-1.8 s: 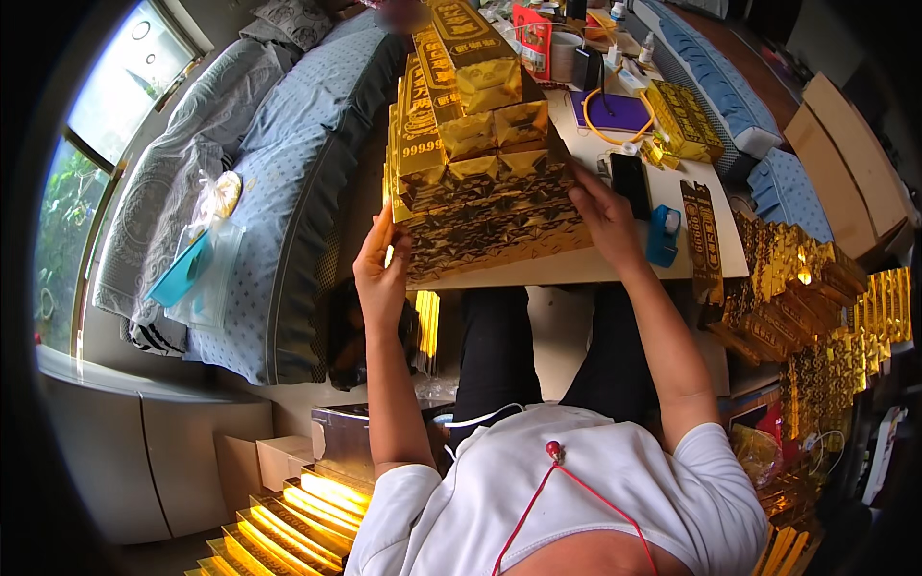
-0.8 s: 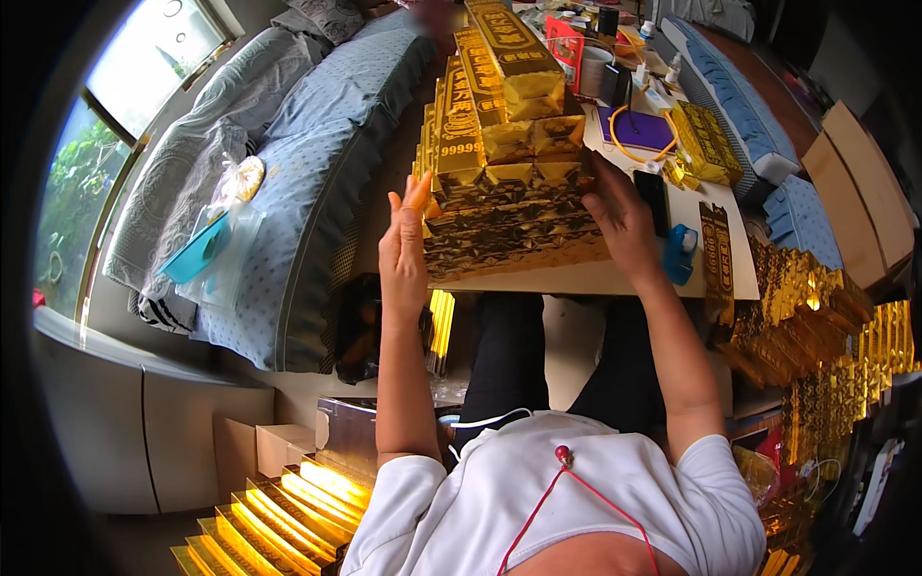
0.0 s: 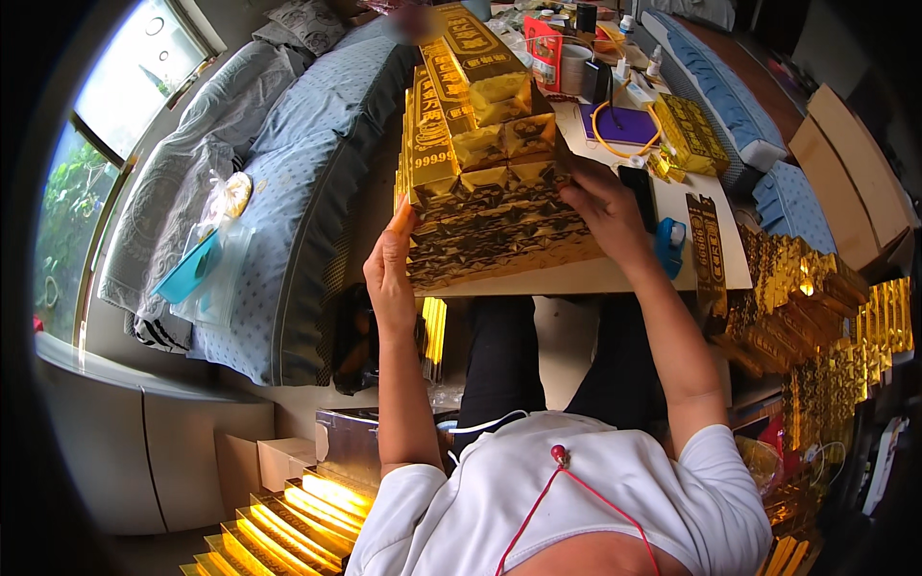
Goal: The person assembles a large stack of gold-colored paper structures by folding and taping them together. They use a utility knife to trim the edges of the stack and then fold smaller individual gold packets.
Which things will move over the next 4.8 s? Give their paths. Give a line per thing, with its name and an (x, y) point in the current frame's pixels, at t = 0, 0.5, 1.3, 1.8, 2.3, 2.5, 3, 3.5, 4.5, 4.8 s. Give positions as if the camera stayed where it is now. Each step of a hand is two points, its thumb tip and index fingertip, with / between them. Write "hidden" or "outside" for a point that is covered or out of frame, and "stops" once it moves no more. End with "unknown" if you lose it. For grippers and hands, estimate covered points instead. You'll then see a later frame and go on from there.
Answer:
left hand: (385, 230)/(403, 205) (382, 233)/(400, 208) (383, 230)/(404, 204) (432, 206)/(414, 169) (427, 189)/(410, 165) (426, 191)/(411, 169) (418, 195)/(409, 166) (424, 192)/(410, 168) (416, 199)/(403, 168) (407, 203)/(397, 174)
right hand: (562, 192)/(564, 166) (563, 192)/(562, 165) (567, 191)/(565, 164) (548, 187)/(558, 139) (541, 169)/(548, 137) (547, 168)/(552, 137) (549, 171)/(551, 132) (550, 169)/(554, 135) (558, 173)/(559, 134) (565, 178)/(568, 139)

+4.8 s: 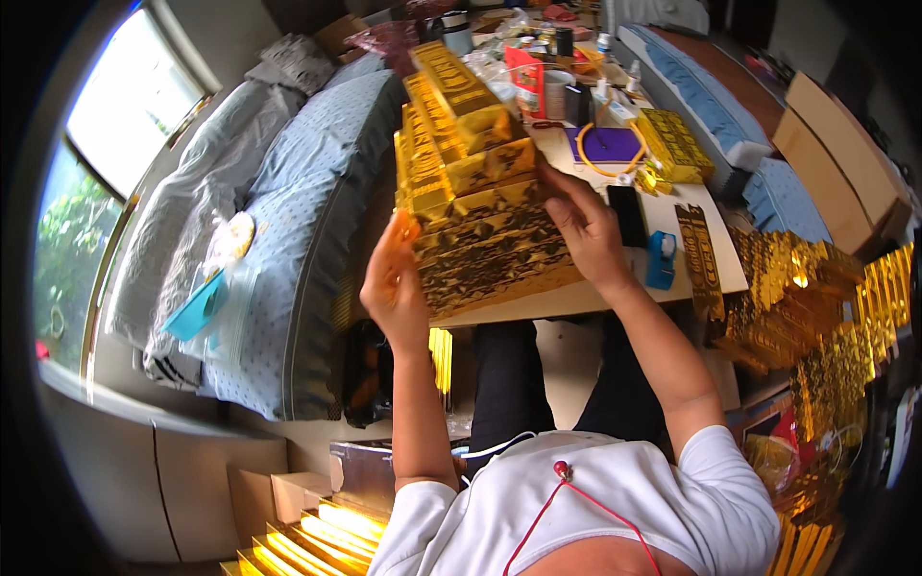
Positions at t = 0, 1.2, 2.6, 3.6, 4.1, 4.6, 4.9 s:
left hand: (404, 242)/(392, 215) (395, 233)/(390, 196) (422, 223)/(411, 195) (418, 231)/(414, 199) stops
right hand: (547, 205)/(547, 168) (579, 190)/(580, 146) (507, 188)/(513, 145) (521, 185)/(510, 144) stops

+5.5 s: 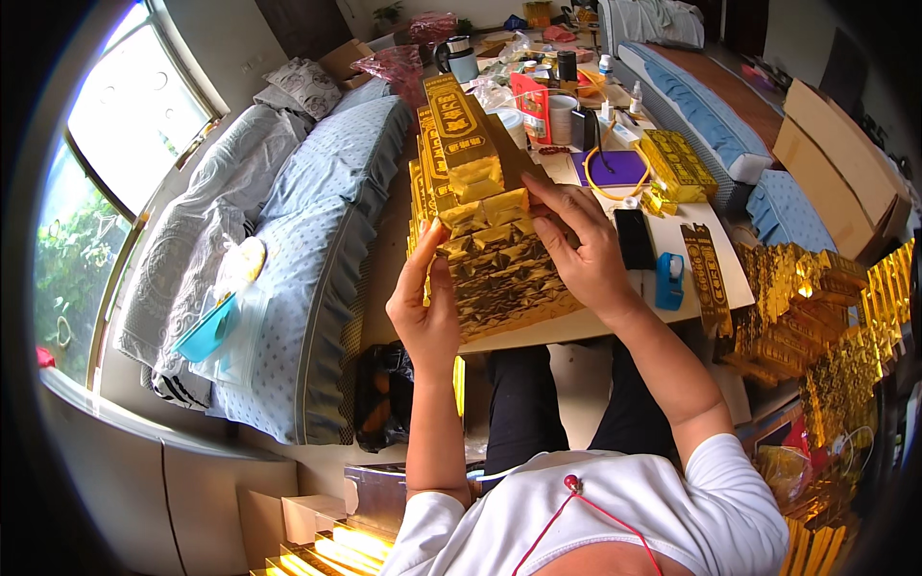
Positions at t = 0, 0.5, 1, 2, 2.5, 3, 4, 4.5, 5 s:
pyramid stack of gold paper bars: (484, 225) (513, 228) stops
strip of clear tape: hidden hidden hidden hidden (669, 295) (664, 377) (659, 388) (657, 389) (663, 375)
left hand: (440, 259)/(436, 227) (537, 327)/(547, 310) (660, 304)/(668, 306) (654, 307)/(663, 308) (651, 304)/(662, 307) (656, 300)/(666, 306) (663, 292)/(667, 303) (667, 296)/(667, 302) (680, 286)/(681, 286)
right hand: (537, 222)/(530, 178) (680, 290)/(686, 273) (674, 283)/(677, 287) (676, 282)/(669, 290) (672, 296)/(670, 306) (650, 441)/(648, 450) (634, 477)/(636, 487) (633, 475)/(635, 486) (636, 472)/(635, 478)

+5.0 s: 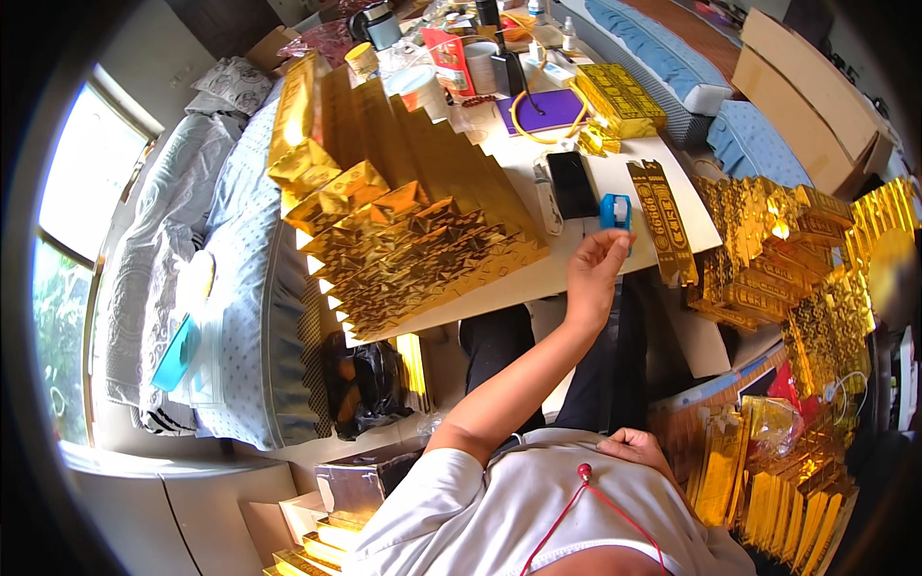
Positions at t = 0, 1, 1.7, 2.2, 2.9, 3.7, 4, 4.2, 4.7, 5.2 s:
strip of clear tape: (615, 338) (399, 260) (403, 236) (404, 233) (430, 244) (436, 237) (430, 234) stops
left hand: (621, 236)/(624, 234) (308, 199)/(296, 194) (321, 174)/(314, 169) (323, 179)/(314, 173) (358, 185)/(352, 181) (370, 185)/(367, 179) (365, 182)/(362, 175) (361, 182)/(357, 176) (359, 180)/(357, 174) (355, 176)/(354, 168)
right hand: (601, 443)/(602, 449) (462, 323)/(466, 319) (450, 302)/(458, 299) (452, 304)/(457, 300) (471, 302)/(476, 299) (471, 293)/(480, 290) stops

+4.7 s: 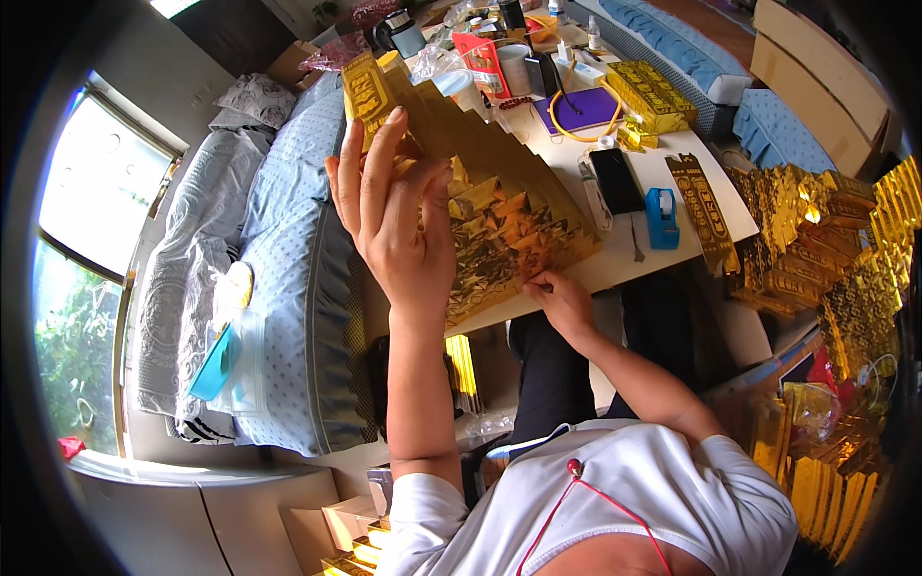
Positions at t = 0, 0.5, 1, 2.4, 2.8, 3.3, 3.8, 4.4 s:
strip of clear tape: hidden hidden hidden hidden (666, 236) (677, 333) (671, 343) (669, 344)
left hand: (441, 173)/(441, 167) (439, 168)/(440, 160) (435, 169)/(437, 163) (655, 250)/(663, 253) (652, 236)/(665, 245) (653, 235)/(664, 243) (657, 230)/(664, 241) (668, 240)/(669, 243)
right hand: (525, 287)/(533, 285) (524, 285)/(534, 289) (525, 286)/(529, 271) (671, 221)/(673, 228) (671, 242)/(672, 252) (672, 419)/(680, 429) (657, 449)/(672, 455) (663, 444)/(669, 450)

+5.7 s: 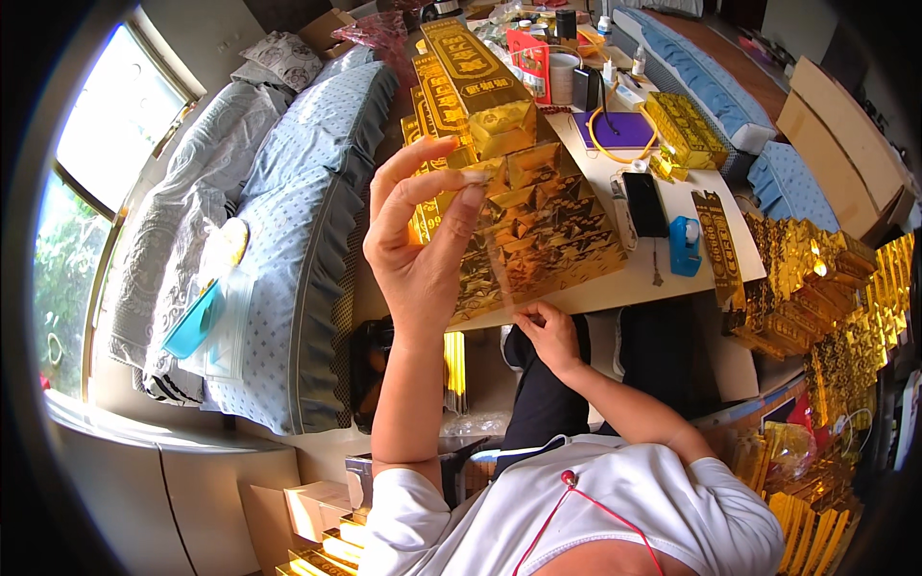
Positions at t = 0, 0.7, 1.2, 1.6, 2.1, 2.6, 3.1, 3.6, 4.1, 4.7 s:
strip of clear tape: (497, 248) (493, 242) (497, 239) (493, 240) (489, 233) (483, 239) (490, 235) (483, 235) hidden hidden
left hand: (477, 192)/(466, 180) (476, 188)/(464, 173) (474, 186)/(464, 174) (473, 187)/(462, 174) (475, 188)/(464, 174) (474, 186)/(465, 171) (472, 182)/(463, 171) (457, 166)/(429, 147) (442, 149)/(417, 115) (668, 274)/(674, 275)
right hand: (516, 316)/(523, 315) (512, 308)/(522, 307) (511, 305)/(520, 306) (512, 303)/(523, 313) (517, 295)/(509, 271) (533, 239)/(476, 216) (549, 308)/(512, 289) (556, 325)/(533, 308) (565, 328)/(550, 315) (689, 248)/(691, 255)

